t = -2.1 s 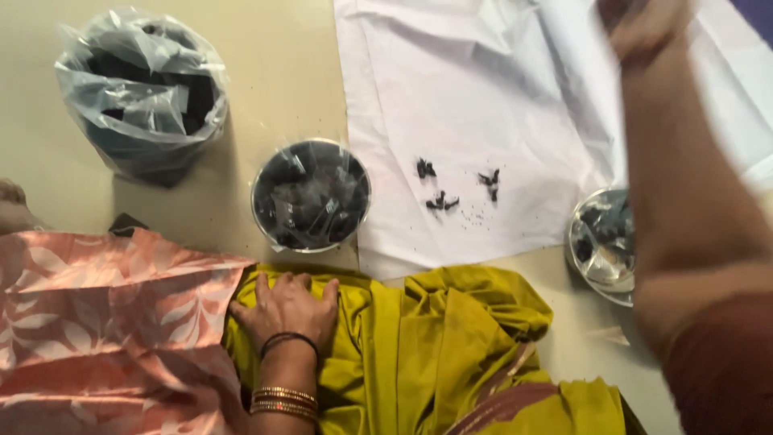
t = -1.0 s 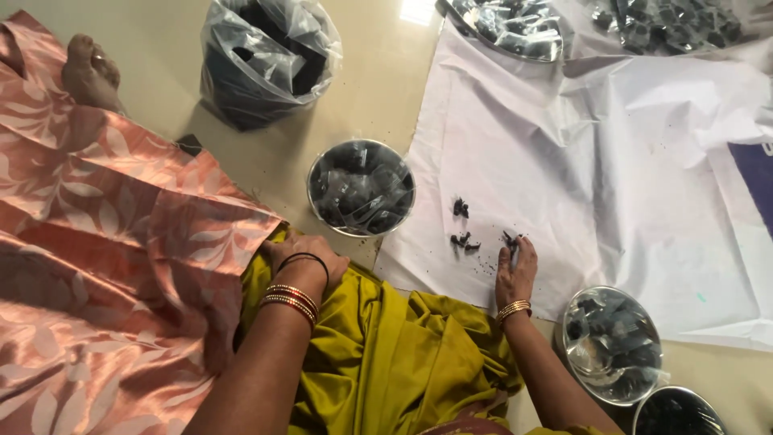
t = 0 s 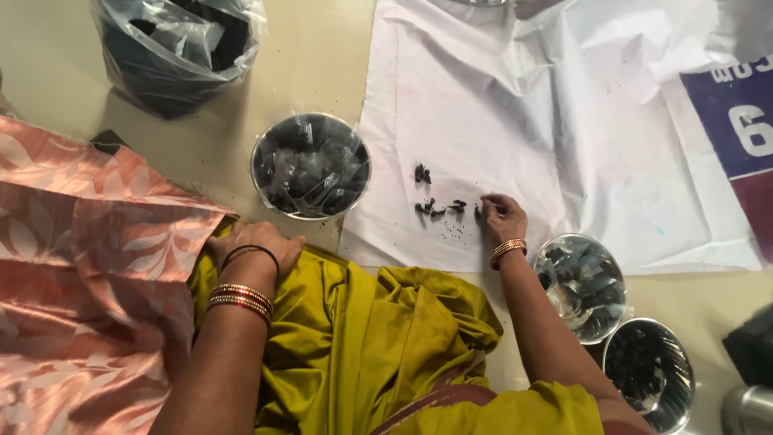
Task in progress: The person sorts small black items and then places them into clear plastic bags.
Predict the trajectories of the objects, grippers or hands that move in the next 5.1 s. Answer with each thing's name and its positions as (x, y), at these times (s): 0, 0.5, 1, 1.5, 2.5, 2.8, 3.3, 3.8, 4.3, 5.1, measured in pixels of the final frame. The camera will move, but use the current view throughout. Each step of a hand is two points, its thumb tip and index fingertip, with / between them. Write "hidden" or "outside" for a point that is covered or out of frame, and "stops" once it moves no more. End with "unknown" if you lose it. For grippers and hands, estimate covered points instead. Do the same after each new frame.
left hand: (302, 239)/(269, 238) (302, 235)/(268, 233) (298, 236)/(265, 233) (300, 234)/(266, 233) (306, 234)/(277, 230) (307, 239)/(279, 233) (413, 262)/(399, 196) (414, 254)/(403, 189) (413, 248)/(401, 188) (404, 229)/(402, 199)
right hand: (483, 205)/(480, 200) (467, 192)/(465, 184) (436, 177)/(433, 171) (436, 174)/(438, 170) (461, 192)/(463, 184) (536, 171)/(530, 172) (580, 138)/(545, 132) (574, 74)/(543, 63) (550, 73)/(521, 61) (463, 74)/(470, 67)

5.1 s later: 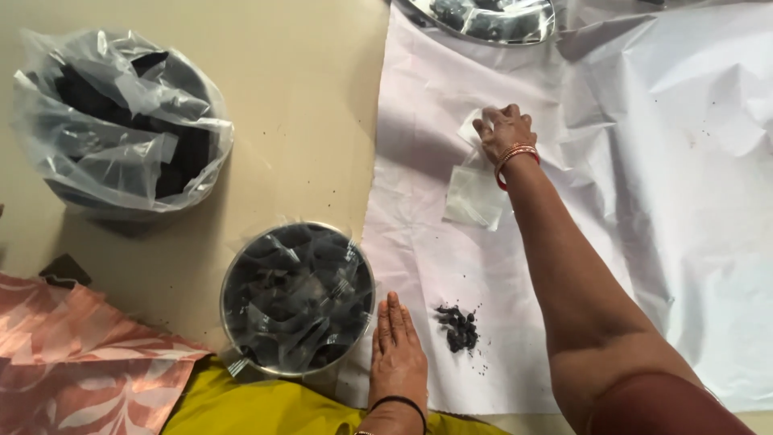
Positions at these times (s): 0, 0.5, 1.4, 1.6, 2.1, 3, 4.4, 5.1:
stack of clear plastic bags: (476, 187) (482, 229) (516, 306) (524, 322) (533, 304) (533, 304) outside outside
small clear plastic bag: hidden hidden (520, 189) (520, 189) (520, 189) (520, 189) (520, 189) (519, 225)
left hand: (404, 350)/(400, 307) (409, 345)/(406, 302) (413, 338)/(399, 300) (408, 344)/(402, 301) (412, 336)/(403, 300) (408, 375)/(390, 303) (438, 414)/(460, 379) outside
right hand: (475, 126)/(485, 114) (461, 190)/(462, 165) (500, 263)/(492, 232) (498, 298)/(491, 258) (507, 150)/(524, 154) (585, 257)/(564, 224) (538, 395)/(542, 346) (518, 314)/(527, 278)

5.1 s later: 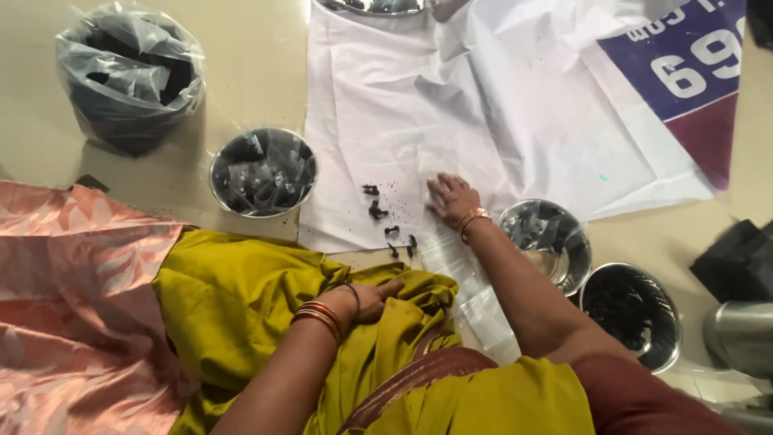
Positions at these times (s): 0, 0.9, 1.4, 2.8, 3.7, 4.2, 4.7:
bunch of small black pieces: (382, 216) (382, 216) (382, 216) (382, 216) (386, 207) (387, 205) (397, 204)
small clear plastic bag: (438, 170) (434, 155) (464, 247) hidden hidden hidden hidden
left hand: (392, 308)/(400, 285) (375, 307)/(375, 309) (381, 307)/(378, 309) (389, 300)/(392, 302) (381, 299)/(382, 305) (378, 301)/(386, 301) (379, 295)/(387, 299)
right hand: (427, 203)/(430, 178) (415, 172)/(415, 146) (459, 261)/(452, 235) (422, 247)/(421, 242) (410, 205)/(409, 199) (403, 195)/(398, 191) (420, 196)/(420, 189)

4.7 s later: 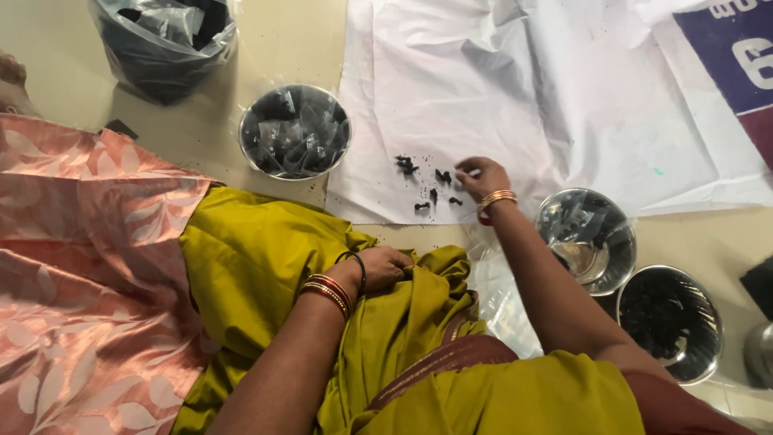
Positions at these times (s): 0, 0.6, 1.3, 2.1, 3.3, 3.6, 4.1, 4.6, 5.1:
left hand: (403, 277)/(410, 281) (399, 273)/(406, 277) (399, 273)/(407, 274) (401, 252)/(411, 247) (397, 244)/(407, 241) (396, 244)/(407, 240) (397, 241)/(407, 237) (378, 227)/(388, 223) (378, 224)/(389, 221)
right hand: (455, 178)/(455, 171) (465, 171)/(469, 166) (459, 168)/(458, 166) (413, 173)/(403, 159) (426, 187)/(428, 180) (434, 171)/(435, 166) (458, 204)/(460, 185) (452, 179)/(442, 170) (453, 190)/(453, 181)

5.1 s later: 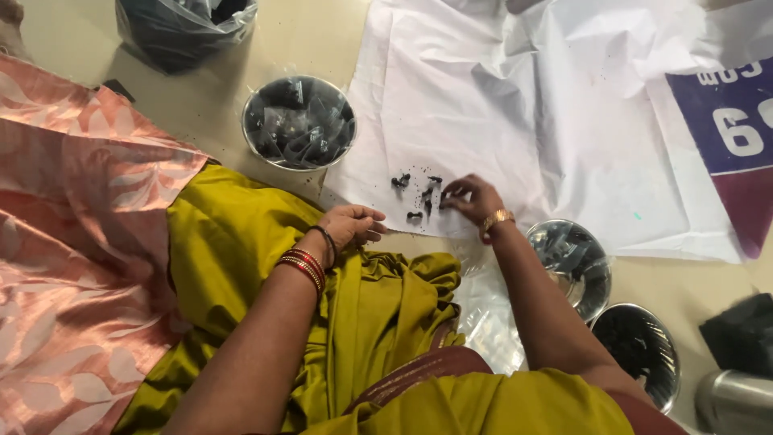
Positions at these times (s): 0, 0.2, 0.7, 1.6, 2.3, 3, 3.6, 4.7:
left hand: (371, 218)/(382, 217) (373, 220)/(384, 219) (374, 220)/(384, 220) (376, 221)/(386, 221) (374, 219)/(384, 220) (368, 213)/(378, 211) (351, 202)/(360, 195) (353, 203)/(360, 199)
right hand: (447, 197)/(449, 188) (462, 203)/(457, 193) (444, 188)/(439, 179) (459, 207)/(459, 199) (468, 199)/(465, 191) (437, 197)/(438, 191) (433, 199)/(429, 194) (440, 194)/(433, 188)

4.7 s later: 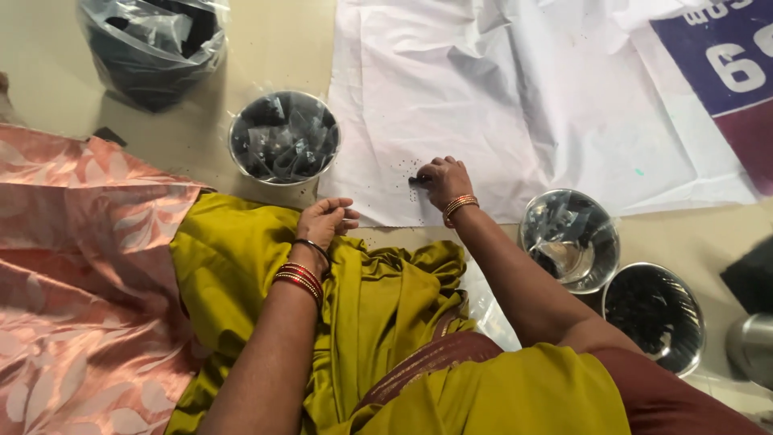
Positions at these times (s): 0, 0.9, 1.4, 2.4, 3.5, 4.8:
bunch of small black pieces: (419, 180) (394, 176) (411, 183) (403, 187) (383, 193) (399, 191)
right hand: (428, 184)/(420, 179) (404, 169)/(397, 160) (439, 186)/(433, 173) (422, 164)/(420, 161) (395, 177)/(392, 175) (427, 196)/(438, 192)

